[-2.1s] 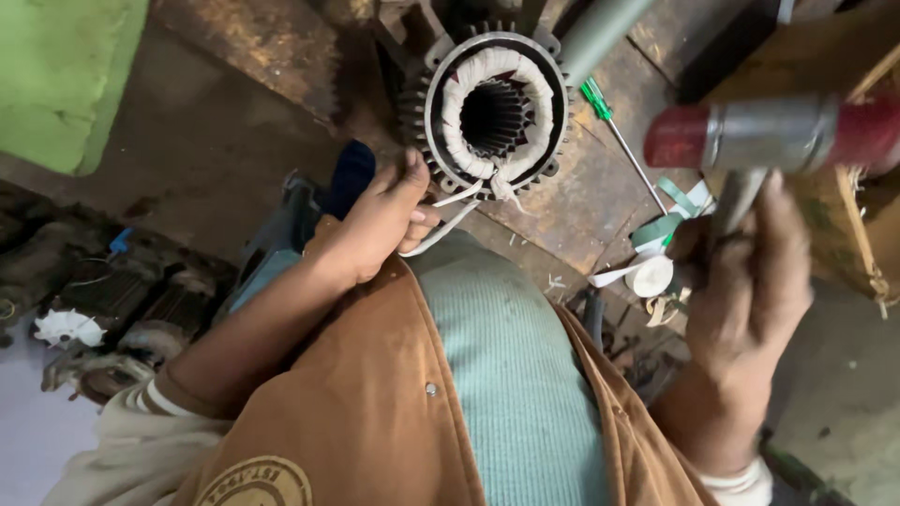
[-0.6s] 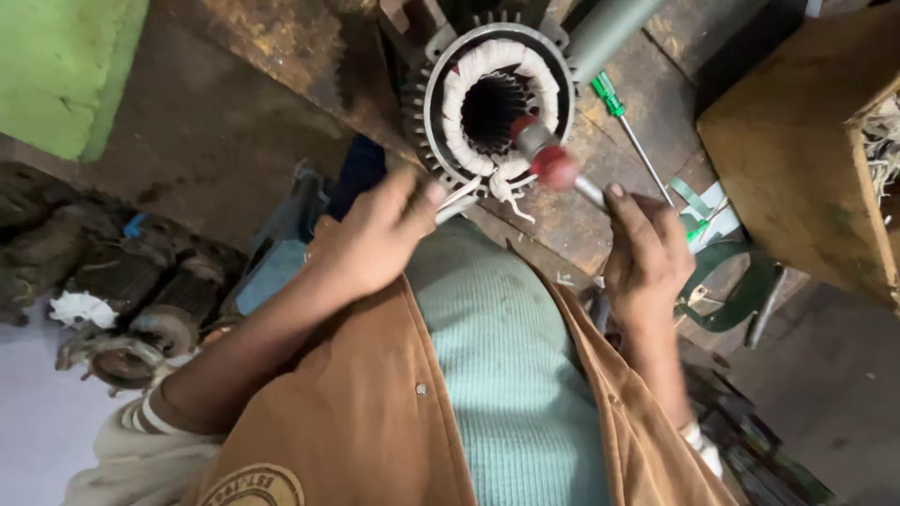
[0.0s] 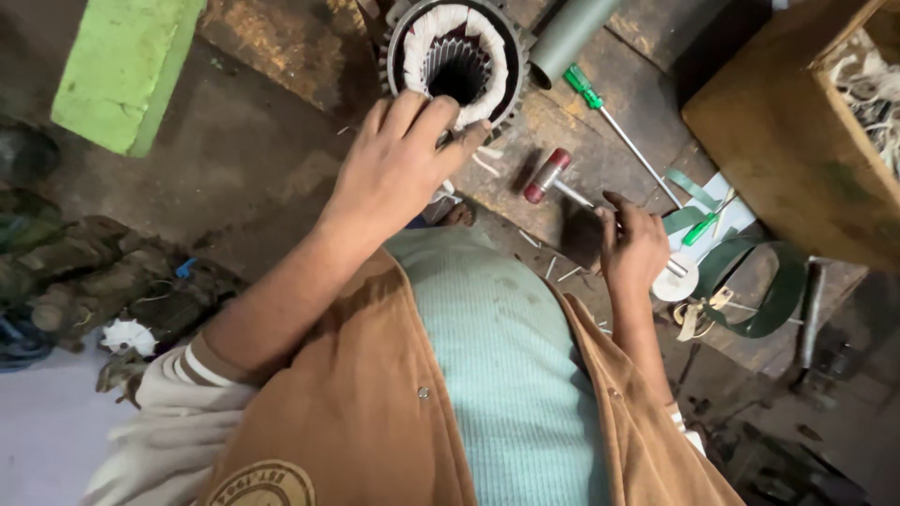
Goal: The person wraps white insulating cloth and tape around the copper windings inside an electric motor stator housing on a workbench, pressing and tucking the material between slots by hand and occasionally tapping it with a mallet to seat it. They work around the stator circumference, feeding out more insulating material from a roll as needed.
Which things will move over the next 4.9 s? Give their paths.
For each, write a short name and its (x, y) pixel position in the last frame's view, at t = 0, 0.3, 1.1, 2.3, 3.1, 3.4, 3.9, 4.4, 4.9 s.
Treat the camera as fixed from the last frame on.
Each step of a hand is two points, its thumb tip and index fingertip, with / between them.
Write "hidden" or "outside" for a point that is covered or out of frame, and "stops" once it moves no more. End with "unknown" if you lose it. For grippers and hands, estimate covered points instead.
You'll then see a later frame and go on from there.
finned motor stator housing: (453, 63) (455, 67) (456, 72) (457, 89) (451, 59) stops
white cloth tape strip: (475, 159) (474, 152) (434, 144) (438, 144) (424, 55) (430, 87) (445, 138) (450, 143) (452, 155)
left hand: (443, 156)/(474, 128) (445, 144)/(447, 132) (428, 109)/(450, 102) (447, 108)/(473, 92) outside (414, 102)/(413, 83) (435, 158)/(427, 145) (438, 139)/(441, 124) (424, 151)/(439, 141)
right hand: (602, 208)/(609, 196) (594, 195)/(610, 177) (406, 203)/(413, 177) (391, 205)/(419, 153) (450, 156)/(469, 146) (453, 123)/(474, 111) (460, 161)/(465, 158) (459, 162)/(468, 175) (462, 186)/(473, 203)

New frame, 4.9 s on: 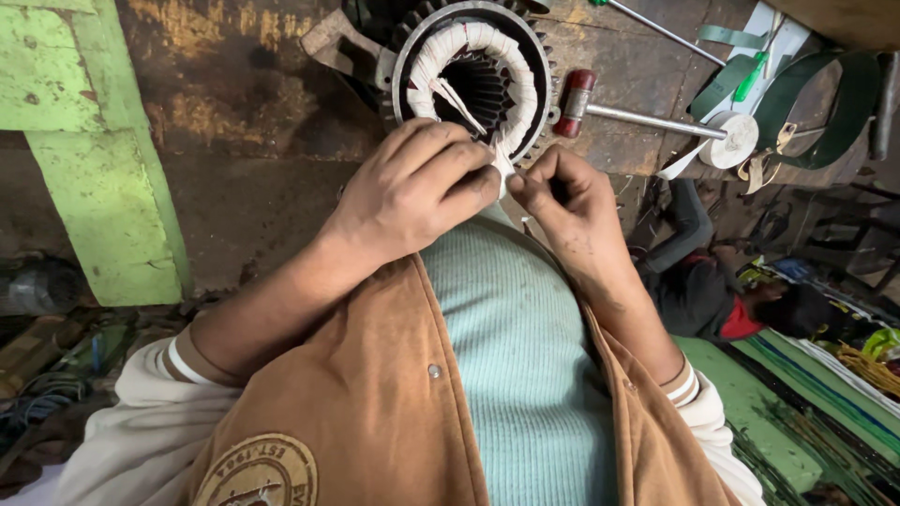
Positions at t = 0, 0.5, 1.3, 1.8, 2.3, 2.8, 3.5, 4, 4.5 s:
finned motor stator housing: (471, 82) (471, 82) (476, 95) (465, 65) (481, 86) (499, 110) (465, 69) stops
white cloth tape strip: (499, 166) (456, 107) (480, 170) (534, 254) (521, 200) (526, 202) (516, 175) (489, 222) (473, 182)
left hand: (478, 187)/(491, 171) (473, 192)/(492, 170) (475, 120)/(441, 91) (495, 87)/(460, 59) unknown
right hand: (514, 182)/(533, 195) (476, 130)/(483, 97) (467, 201)/(504, 182) (553, 298)/(546, 286) (457, 265)/(471, 260) (505, 307)/(530, 287) (515, 180)/(504, 167) (498, 173)/(492, 157) (531, 167)/(509, 159)

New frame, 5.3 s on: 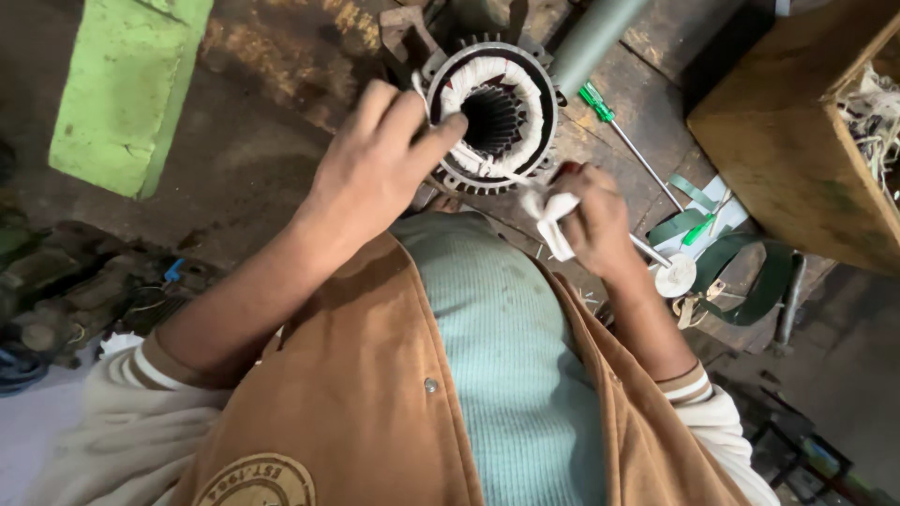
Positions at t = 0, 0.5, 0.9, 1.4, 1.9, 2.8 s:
white cloth tape strip: (546, 211) (521, 222) (549, 224) (481, 266) (474, 195) (494, 202)
left hand: (424, 149)/(460, 118) (514, 169)/(468, 168) (478, 174)/(435, 177) (458, 208)/(471, 214) (478, 245)/(476, 220) (471, 200)/(480, 191)
right hand: (564, 201)/(550, 191) (526, 333)/(549, 322) (568, 267)/(561, 270) (523, 333)/(501, 340) (495, 202)/(482, 189) (488, 230)/(509, 225)

